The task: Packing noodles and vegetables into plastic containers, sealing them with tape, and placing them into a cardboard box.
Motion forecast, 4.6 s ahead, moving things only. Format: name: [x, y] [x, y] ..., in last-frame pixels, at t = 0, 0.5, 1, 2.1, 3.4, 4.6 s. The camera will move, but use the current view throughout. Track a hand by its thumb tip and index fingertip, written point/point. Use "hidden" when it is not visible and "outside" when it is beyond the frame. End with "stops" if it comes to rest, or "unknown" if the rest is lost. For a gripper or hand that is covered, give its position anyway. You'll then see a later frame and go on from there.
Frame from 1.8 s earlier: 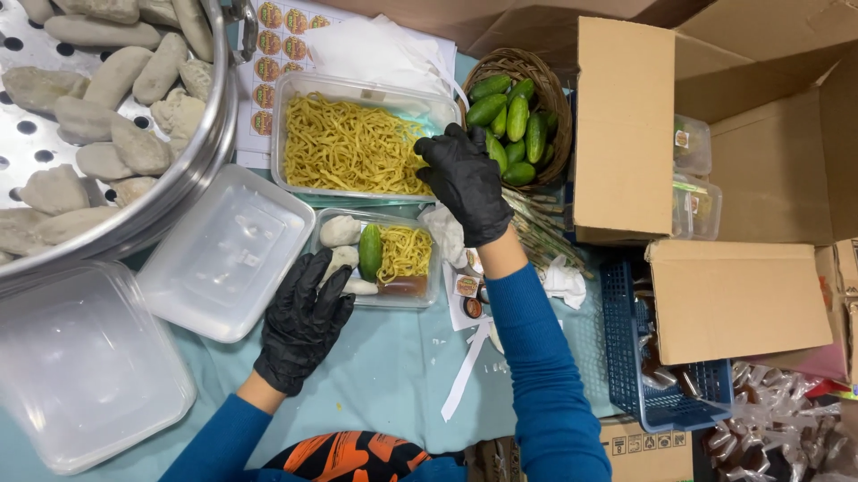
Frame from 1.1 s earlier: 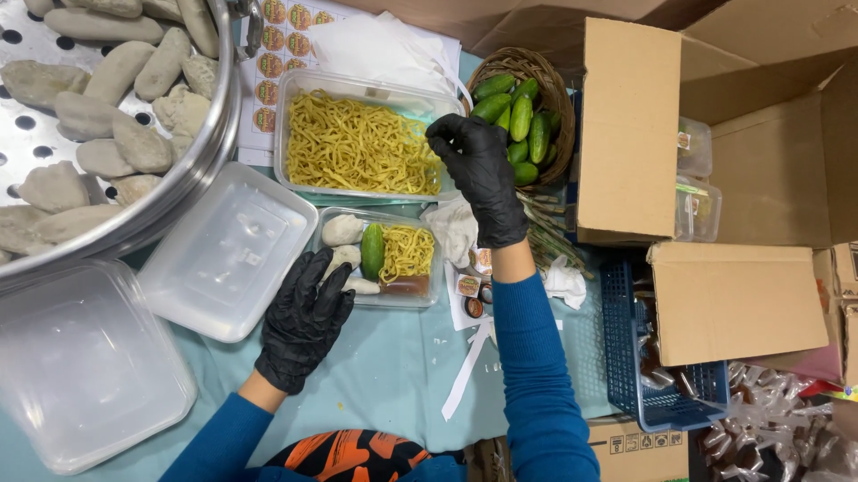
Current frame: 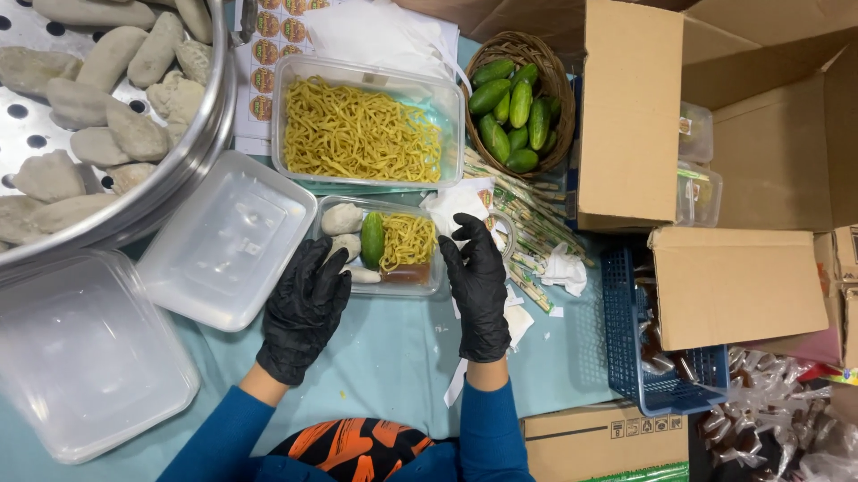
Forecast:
small clear container of food: [379, 246] [382, 246] [383, 274] [378, 276] [383, 266] [388, 245]
clear plastic lid: hidden hidden [376, 217] [460, 225] [383, 260] [386, 240]
left hand: [349, 277]/[346, 248] [349, 279]/[333, 243] [338, 245]/[317, 227] [319, 240]/[310, 236] [349, 275]/[317, 239] [355, 245]/[342, 202]
right hand: [444, 240]/[456, 219] [445, 252]/[449, 233] [443, 268]/[446, 252] [491, 247]/[506, 228] [420, 287]/[429, 258] [434, 248]/[433, 211]

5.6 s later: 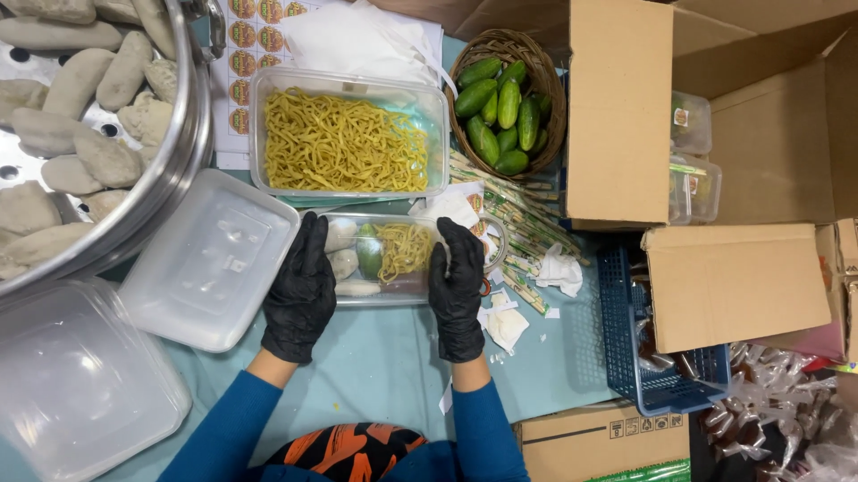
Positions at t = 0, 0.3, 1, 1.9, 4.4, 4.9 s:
square logo sticker: [450, 281] [450, 281] [476, 271] [373, 277] [358, 266] [358, 266]
left hand: [329, 261]/[321, 222] [331, 261]/[315, 217] [345, 284]/[327, 242] [368, 287]/[364, 265] [380, 272]/[379, 234] [344, 234]/[327, 188]
right hand: [442, 246]/[441, 223] [467, 279]/[474, 270] [485, 268]/[479, 255] [386, 280]/[399, 248] [336, 342]/[319, 346] [290, 363]/[289, 361]

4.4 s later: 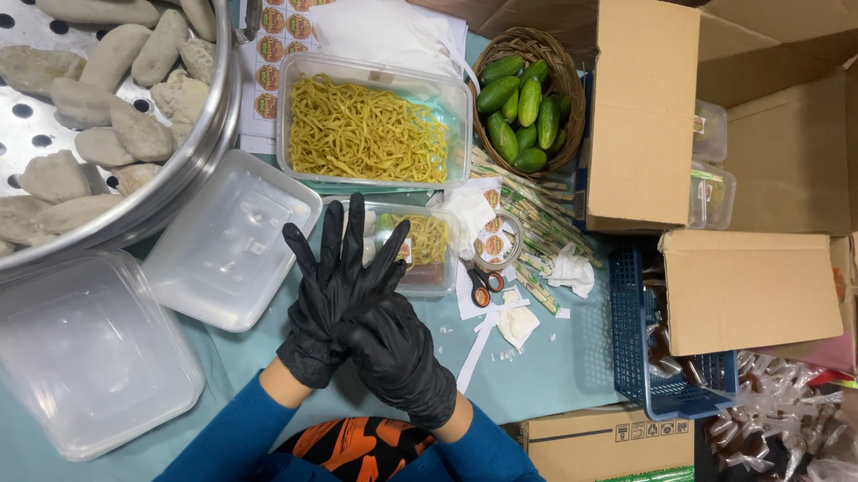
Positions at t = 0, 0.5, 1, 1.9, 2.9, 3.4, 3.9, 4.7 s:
roll of clear tape: [497, 241] [497, 241] [497, 241] [497, 241] [497, 241] [498, 241] [542, 260] [477, 296]
crumpled white tissue: [468, 213] [468, 213] [468, 213] [468, 213] [468, 213] [468, 213] [509, 242] [509, 250]
left hand: [404, 262]/[407, 223] [372, 221]/[360, 173] [372, 236]/[362, 188] [372, 279]/[368, 243] [371, 282]/[369, 246] [370, 285]/[369, 250] [362, 307]/[362, 270] [434, 322]/[428, 258]
right hand: [358, 329]/[340, 332] [316, 346]/[314, 345] [335, 350]/[323, 337] [386, 290]/[380, 253] [413, 278]/[406, 247] [488, 270]/[492, 260] [552, 264]/[561, 246] [533, 301]/[527, 276]

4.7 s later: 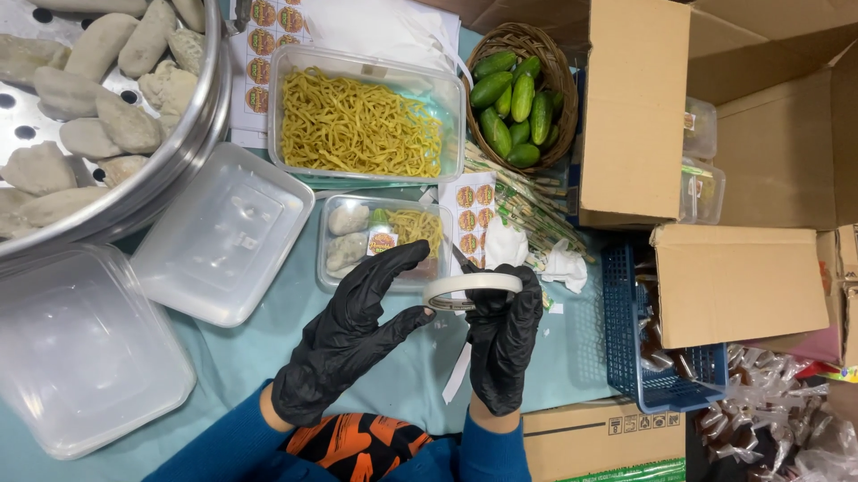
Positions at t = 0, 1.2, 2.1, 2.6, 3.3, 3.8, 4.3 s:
roll of clear tape: [472, 289] [408, 251] [401, 247] [402, 248] [400, 253] [389, 240] [410, 251]
left hand: [429, 314]/[423, 251] [406, 294]/[420, 268] [406, 289]/[415, 271] [398, 289]/[417, 273] [399, 290]/[421, 278] [397, 297]/[399, 259] [429, 319]/[387, 231]
right hand: [527, 295]/[521, 270] [440, 298]/[459, 260] [431, 289]/[445, 280] [445, 275]/[449, 273] [455, 273]/[449, 276] [432, 288]/[445, 274] [421, 283]/[410, 276]

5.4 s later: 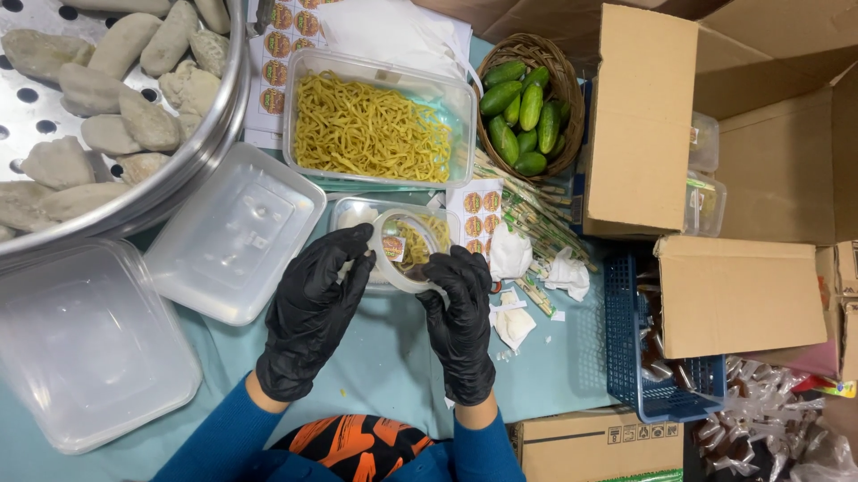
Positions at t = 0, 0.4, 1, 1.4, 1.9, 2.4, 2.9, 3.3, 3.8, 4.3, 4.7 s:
roll of clear tape: [406, 250] [327, 246] [343, 250] [379, 262] [446, 248] [470, 254] [449, 256] [445, 259] [446, 256] [469, 259] [475, 252]
left hand: [383, 253]/[355, 226] [306, 227]/[284, 207] [324, 234]/[298, 208] [343, 240]/[325, 214] [369, 245]/[346, 213] [371, 240]/[358, 228] [366, 239]/[358, 241] [373, 242]/[357, 212] [373, 235]/[350, 201] [377, 241]/[360, 215] [379, 242]/[368, 218]
right hand: [419, 282]/[431, 266] [391, 282]/[393, 251] [384, 282]/[385, 247] [387, 300]/[388, 271] [451, 263]/[469, 251] [486, 251]/[494, 244] [456, 253]/[464, 244] [435, 262]/[447, 247] [442, 256]/[451, 244] [452, 251]/[462, 237] [456, 245]/[461, 236]

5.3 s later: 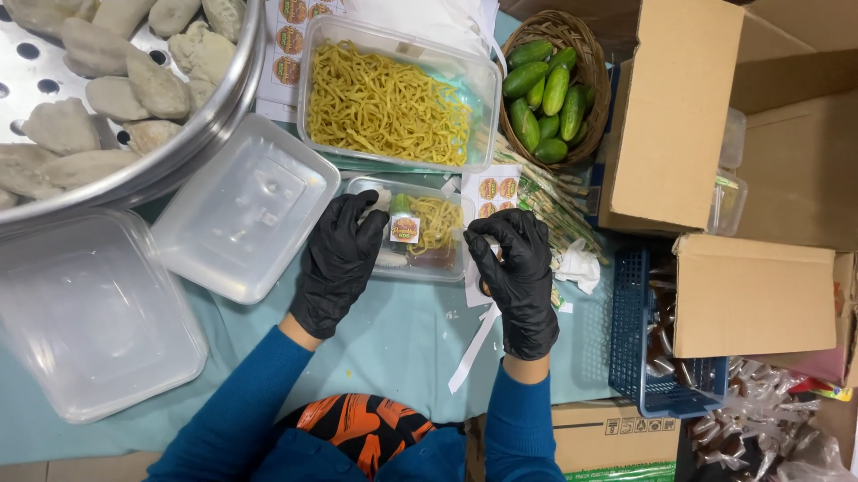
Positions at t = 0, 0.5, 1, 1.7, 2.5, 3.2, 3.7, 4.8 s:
roll of clear tape: [491, 245] [492, 246] [490, 246] [489, 246] [491, 239] [484, 235] [496, 237] [434, 240]
left hand: [393, 223]/[374, 194] [394, 234]/[377, 207] [410, 241]/[411, 202] [405, 232]/[410, 206] [402, 235]/[403, 203] [404, 234]/[402, 196] [404, 237]/[399, 194] [389, 259]/[358, 225]
right hand: [467, 237]/[472, 225] [464, 240]/[473, 224] [462, 240]/[474, 220] [471, 236]/[472, 232] [507, 222]/[507, 218] [484, 224]/[501, 235] [498, 223]/[514, 232] [433, 217]/[452, 232]

